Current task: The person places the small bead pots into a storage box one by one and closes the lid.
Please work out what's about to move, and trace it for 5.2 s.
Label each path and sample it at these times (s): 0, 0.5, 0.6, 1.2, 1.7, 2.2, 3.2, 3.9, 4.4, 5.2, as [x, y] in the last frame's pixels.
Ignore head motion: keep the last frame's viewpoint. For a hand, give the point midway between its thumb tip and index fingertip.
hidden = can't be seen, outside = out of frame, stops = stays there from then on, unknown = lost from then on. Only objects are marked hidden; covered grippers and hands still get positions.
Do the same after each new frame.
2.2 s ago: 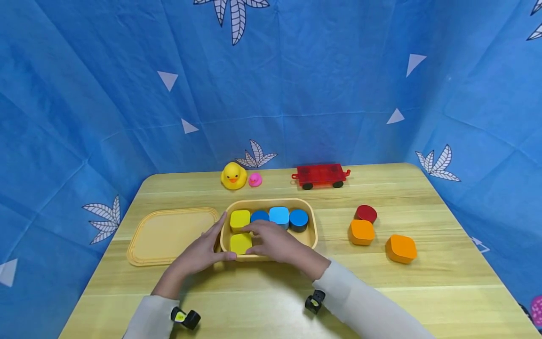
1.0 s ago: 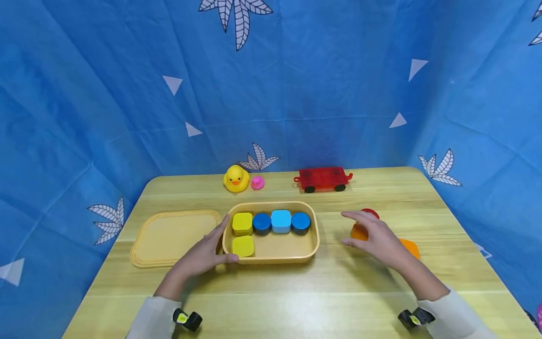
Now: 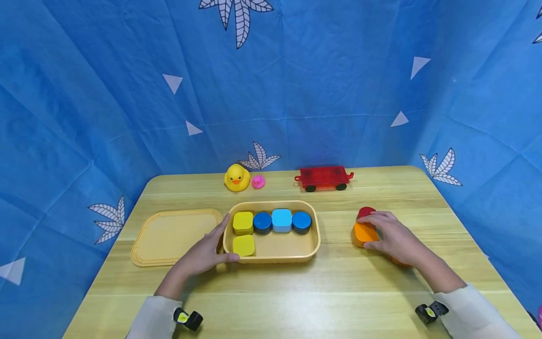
orange square bead pot: [365, 234] [359, 233] [357, 232] [338, 228] [313, 226] [285, 235] [266, 243] stops
right hand: [360, 233] [355, 231] [352, 231] [333, 227] [310, 226] [281, 235] [265, 242] [264, 241] [275, 238] [322, 224]

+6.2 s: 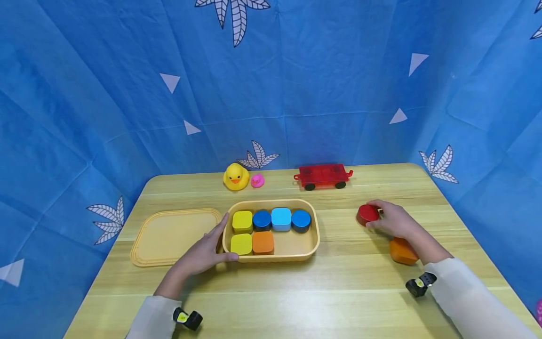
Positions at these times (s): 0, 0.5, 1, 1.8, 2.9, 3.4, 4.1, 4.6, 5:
red round bead pot: [368, 215] [355, 213] [322, 217] [287, 234] [284, 239] stops
right hand: [367, 214] [353, 212] [321, 216] [287, 235] [284, 238] [285, 237] [332, 229] [368, 235] [387, 240]

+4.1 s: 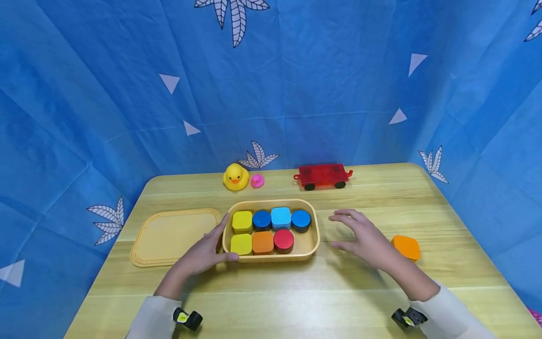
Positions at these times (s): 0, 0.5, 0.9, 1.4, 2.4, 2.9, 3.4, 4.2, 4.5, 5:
orange square bead pot: [406, 248] [406, 248] [406, 248] [405, 247] [357, 233] [331, 227] [310, 229] [304, 235] [303, 236] [304, 239]
right hand: [331, 231] [368, 237] [386, 241] [398, 242] [352, 229] [327, 225] [308, 227] [302, 234] [300, 235] [300, 239]

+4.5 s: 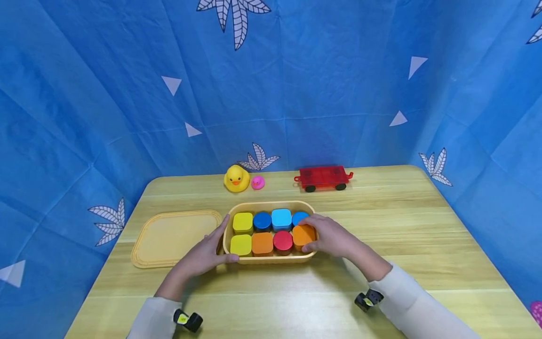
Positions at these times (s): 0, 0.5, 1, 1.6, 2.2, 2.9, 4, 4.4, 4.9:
right hand: [301, 236] [301, 241] [300, 241] [300, 239] [298, 229] [269, 215] [209, 202] [204, 194] [208, 189]

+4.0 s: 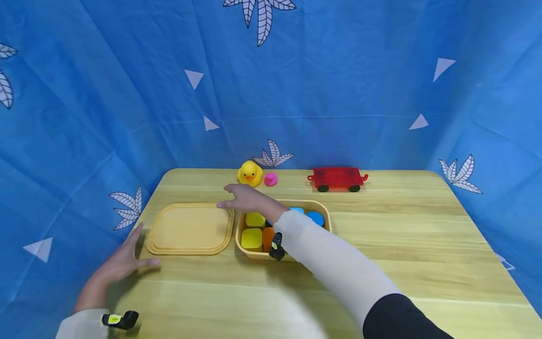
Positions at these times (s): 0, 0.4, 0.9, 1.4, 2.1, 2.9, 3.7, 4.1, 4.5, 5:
pale yellow box lid: [191, 228] [191, 228] [191, 228] [191, 228] [188, 216] [223, 203] [274, 203] [282, 205] [283, 199] [282, 205]
left hand: [155, 240] [155, 242] [156, 241] [154, 239] [149, 229] [184, 214] [234, 212] [237, 202] [235, 199] [233, 199]
right hand: [224, 196] [219, 187] [223, 183] [226, 179] [229, 170] [264, 177] [320, 187] [329, 194] [332, 195] [333, 211]

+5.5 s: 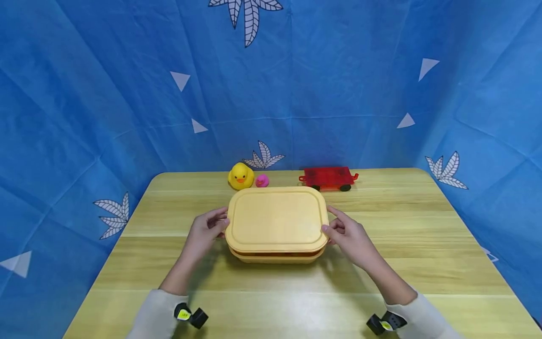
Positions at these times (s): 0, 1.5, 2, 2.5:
left hand: [232, 213] [235, 222] stops
right hand: [324, 215] [320, 226] stops

